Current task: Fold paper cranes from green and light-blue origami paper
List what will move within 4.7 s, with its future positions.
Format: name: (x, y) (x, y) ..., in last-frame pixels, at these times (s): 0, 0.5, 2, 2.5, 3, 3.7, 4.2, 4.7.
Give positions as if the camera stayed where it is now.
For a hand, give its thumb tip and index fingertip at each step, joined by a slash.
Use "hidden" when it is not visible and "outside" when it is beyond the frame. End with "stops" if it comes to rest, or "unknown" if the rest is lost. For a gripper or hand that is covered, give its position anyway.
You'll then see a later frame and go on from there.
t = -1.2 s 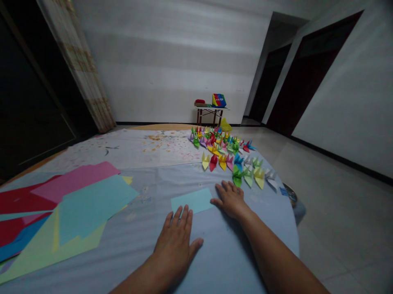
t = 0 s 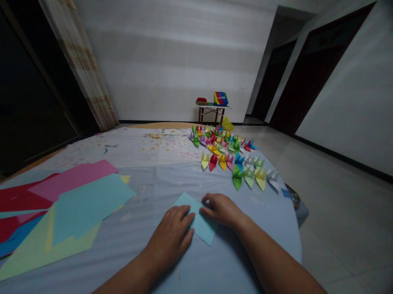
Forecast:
light-blue folded origami paper: (198, 219) (198, 220) (194, 203) stops
left hand: (191, 232)/(197, 217) (192, 239)/(200, 223) (188, 216)/(193, 216) (188, 226)/(189, 209) (192, 232)/(192, 212) (191, 226)/(191, 212) (191, 216)/(190, 216) (189, 218)/(190, 214)
right hand: (202, 211)/(203, 204) (204, 210)/(206, 207) (206, 212)/(204, 211) (200, 201)/(207, 208) (198, 201)/(204, 206) (198, 203)/(198, 194) (195, 211)/(198, 189) (202, 210)/(209, 187)

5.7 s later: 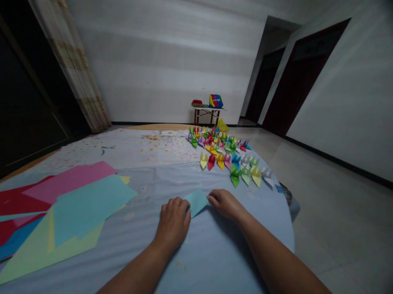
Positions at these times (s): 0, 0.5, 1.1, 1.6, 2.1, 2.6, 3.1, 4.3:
light-blue folded origami paper: (196, 202) (192, 198) (185, 196) (191, 195) (194, 197) (193, 197) (192, 199) (190, 199)
left hand: (189, 212)/(191, 210) (190, 211)/(192, 211) (181, 206)/(175, 188) (194, 220)/(200, 205) (193, 220)/(195, 210) (195, 221)/(196, 212) (198, 228)/(197, 212) (204, 233)/(200, 212)
right hand: (209, 198)/(209, 199) (203, 197)/(201, 191) (193, 206)/(193, 191) (203, 203)/(199, 178) (216, 200)/(207, 201) (214, 203)/(207, 203) (209, 203)/(208, 201) (201, 197)/(203, 196)

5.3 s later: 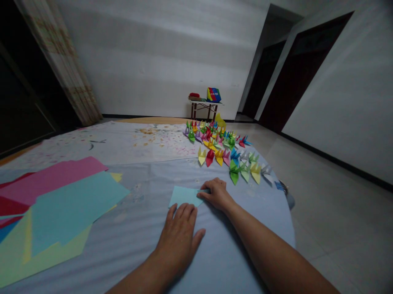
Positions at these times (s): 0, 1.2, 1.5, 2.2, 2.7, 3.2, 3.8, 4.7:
left hand: (203, 231)/(199, 211) (204, 233)/(199, 210) (203, 232)/(202, 208) (204, 232)/(202, 207) (204, 231)/(202, 207) (201, 233)/(197, 212) (202, 232)/(198, 210) (197, 222)/(198, 209)
right hand: (198, 195)/(201, 192) (198, 199)/(201, 188) (197, 197)/(201, 188) (197, 197)/(201, 188) (214, 185)/(214, 177) (203, 196)/(205, 187) stops

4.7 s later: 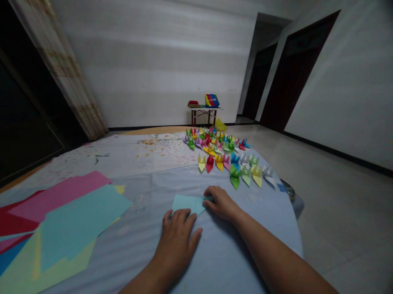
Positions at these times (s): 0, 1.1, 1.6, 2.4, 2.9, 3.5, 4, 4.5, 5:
light-blue folded origami paper: (190, 204) (194, 214) (199, 216) (198, 215) (194, 211) (191, 209) stops
left hand: (199, 230)/(199, 217) (189, 208)/(192, 220) (192, 226)/(196, 216) (191, 225)/(195, 219) (193, 227)/(197, 222) (192, 234)/(201, 223) (193, 235)/(202, 222) (191, 234)/(202, 218) (192, 233)/(202, 216)
right hand: (205, 203)/(204, 197) (196, 206)/(194, 207) (199, 207)/(194, 199) (216, 230)/(204, 221) (200, 207)/(204, 205) (197, 207)/(201, 203) (203, 204)/(207, 203) stops

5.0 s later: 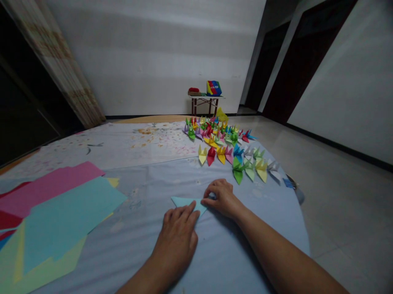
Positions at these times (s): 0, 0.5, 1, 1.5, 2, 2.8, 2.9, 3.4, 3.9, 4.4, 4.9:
left hand: (192, 231)/(202, 213) (190, 231)/(202, 213) (189, 233)/(205, 211) (189, 233)/(205, 212) (190, 233)/(206, 213) (192, 233)/(206, 214) (194, 233)/(207, 214) (195, 247)/(197, 234) (203, 237)/(203, 224) (199, 235)/(203, 228) (199, 238)/(203, 222)
right hand: (202, 202)/(205, 199) (214, 191)/(216, 191) (206, 203)/(210, 194) (207, 200)/(210, 198) (216, 192)/(215, 186) (217, 190)/(219, 181) (209, 195)/(213, 188) (204, 206)/(209, 197) (200, 207)/(207, 198) (213, 200)/(219, 193) (198, 210)/(199, 198)

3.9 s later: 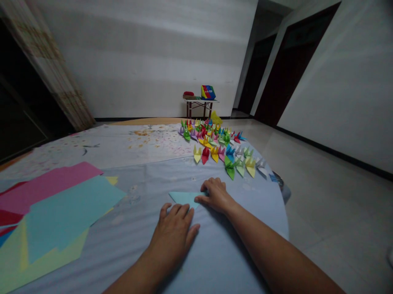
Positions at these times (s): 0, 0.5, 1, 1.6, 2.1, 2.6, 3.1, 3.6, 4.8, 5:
light-blue folded origami paper: (188, 198) (190, 199) (187, 198) (189, 201) (191, 178) (173, 183) (179, 183) (183, 185) (182, 190) (181, 190)
left hand: (197, 224)/(197, 214) (194, 222)/(198, 217) (194, 225)/(198, 212) (216, 272)/(216, 241) (189, 193)/(192, 196) (177, 187)/(169, 180) (177, 186)/(171, 179) (182, 188)/(174, 179) (182, 189)/(174, 179) (184, 190)/(176, 179)
right hand: (195, 200)/(201, 192) (207, 194)/(212, 188) (193, 202)/(194, 192) (197, 196)/(199, 195) (199, 184)/(201, 185) (179, 195)/(180, 191) (182, 194)/(181, 189) (185, 199)/(183, 191) (189, 190)/(188, 186) (187, 195)/(187, 172)

